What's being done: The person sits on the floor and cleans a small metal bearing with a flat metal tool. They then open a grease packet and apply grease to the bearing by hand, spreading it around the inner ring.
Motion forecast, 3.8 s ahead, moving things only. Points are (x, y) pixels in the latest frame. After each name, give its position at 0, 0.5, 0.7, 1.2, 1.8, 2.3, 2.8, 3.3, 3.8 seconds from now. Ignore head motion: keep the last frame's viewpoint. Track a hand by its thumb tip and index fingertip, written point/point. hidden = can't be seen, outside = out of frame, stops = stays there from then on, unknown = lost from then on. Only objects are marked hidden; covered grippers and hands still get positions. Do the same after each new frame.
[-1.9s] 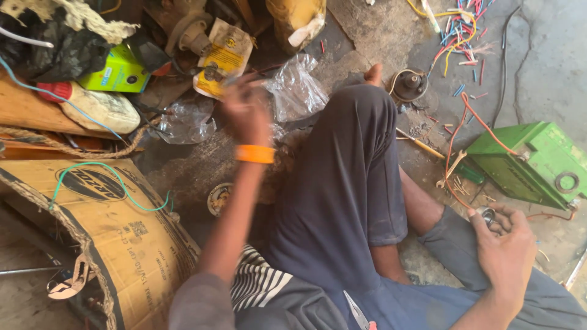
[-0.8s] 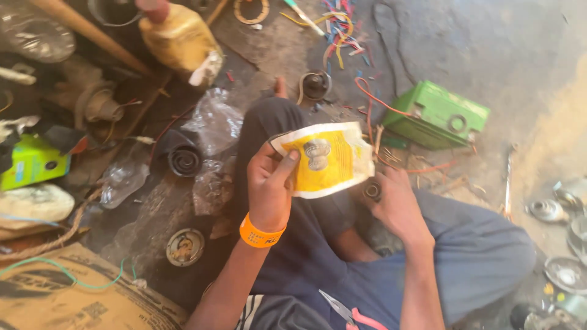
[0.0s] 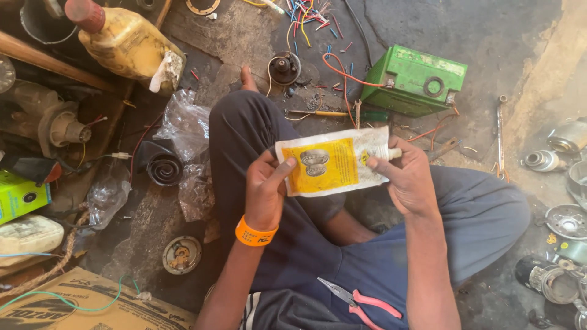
yellow and white grease pouch: (334, 162) (348, 178) (347, 178) (356, 160) (357, 163) (374, 166) (377, 164) (146, 122) (95, 216)
left hand: (290, 158)/(293, 146) (348, 170)/(348, 160) (339, 173)/(350, 161) (335, 168)/(331, 123) (312, 165)/(314, 128) (307, 168)/(300, 150) (300, 175)/(295, 158) (139, 183)/(127, 195) (144, 168)/(140, 177)
right hand: (370, 161)/(372, 146) (365, 174)/(374, 163) (362, 176)/(368, 166) (375, 185)/(380, 179) (382, 190)/(392, 188) (395, 183)/(403, 179) (397, 179)/(391, 171) (398, 152)/(394, 148) (377, 155)/(372, 150)

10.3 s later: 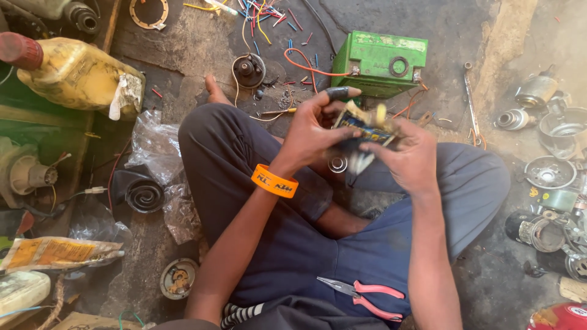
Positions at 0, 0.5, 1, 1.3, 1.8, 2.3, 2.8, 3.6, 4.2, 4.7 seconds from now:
blue and black grease pouch: (363, 134) (371, 144) (362, 140) (361, 140) (359, 144) (361, 151) (359, 151) (358, 154) (358, 160) (360, 161)
left hand: (358, 131)/(358, 93) (351, 134)/(360, 103) (358, 131)/(355, 113) (353, 126)/(350, 93) (354, 130)/(352, 94) (353, 131)/(352, 93) (353, 133)/(353, 95) (354, 132)/(355, 101) (354, 137)/(356, 107) (355, 138)/(356, 106)
right hand: (367, 146)/(371, 128) (372, 140)/(376, 127) (371, 136)/(371, 125) (374, 130)/(372, 121) (373, 133)/(383, 105) (372, 132)/(375, 113) (372, 134)/(375, 116) (371, 138)/(377, 135) (368, 141)/(367, 133) (371, 139)/(369, 129)

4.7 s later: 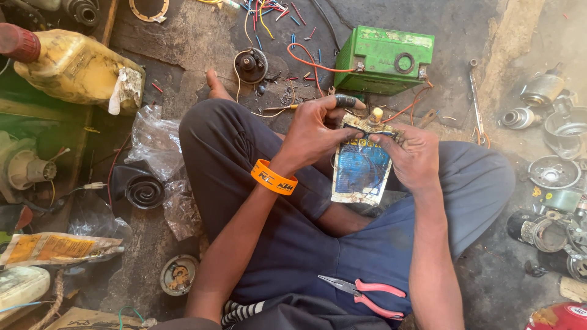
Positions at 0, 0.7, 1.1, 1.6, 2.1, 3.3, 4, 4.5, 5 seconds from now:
blue and black grease pouch: (363, 159) (362, 160) (371, 139) (361, 156) (361, 160) (357, 145) (346, 140) (348, 142) (318, 166)
left hand: (359, 136)/(360, 105) (360, 137)/(360, 106) (353, 130)/(366, 97) (360, 138)/(364, 104) (360, 141)/(360, 118) (358, 124)/(357, 97) (346, 115)/(338, 88) (350, 119)/(341, 90) (321, 143)/(315, 103)
right hand: (375, 137)/(373, 128) (375, 138)/(373, 129) (386, 140)/(380, 122) (378, 140)/(376, 130) (376, 142)/(373, 136) (383, 130)/(378, 102) (379, 140)/(361, 105) (372, 138)/(359, 113) (423, 141)/(421, 104)

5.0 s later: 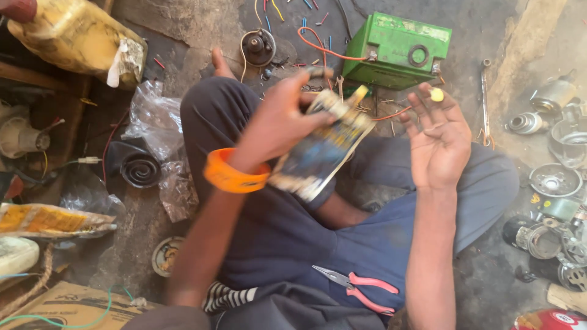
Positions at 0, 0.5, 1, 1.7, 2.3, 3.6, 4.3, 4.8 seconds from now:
blue and black grease pouch: (323, 147) (244, 208) stops
small metal ball bearing: (344, 151) (344, 151) (344, 151) (360, 148) (394, 91) (392, 100) (394, 94) (391, 94)
left hand: (327, 123)/(325, 81) (244, 189)/(248, 147) (348, 249)/(356, 231) (358, 148)/(369, 127) (391, 105)/(405, 59) (387, 114)/(409, 62) (390, 110)/(411, 59) (387, 109)/(409, 59)
right hand: (432, 129)/(434, 91) (438, 129)/(437, 102) (438, 130)/(436, 106) (436, 123)/(435, 92) (415, 129)/(416, 82) (411, 129)/(402, 92) (407, 129)/(400, 99) (413, 128)/(412, 87)

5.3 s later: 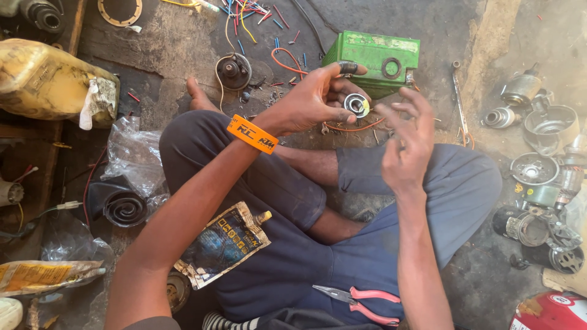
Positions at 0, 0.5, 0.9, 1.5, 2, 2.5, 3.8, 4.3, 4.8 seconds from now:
right hand: (394, 140)/(378, 102) (383, 141)/(367, 107) (382, 141)/(366, 109) (384, 142)/(369, 98) (392, 140)/(379, 99) (380, 144)/(362, 111) (377, 133)/(369, 98) (382, 137)/(374, 108) (383, 130)/(371, 108)

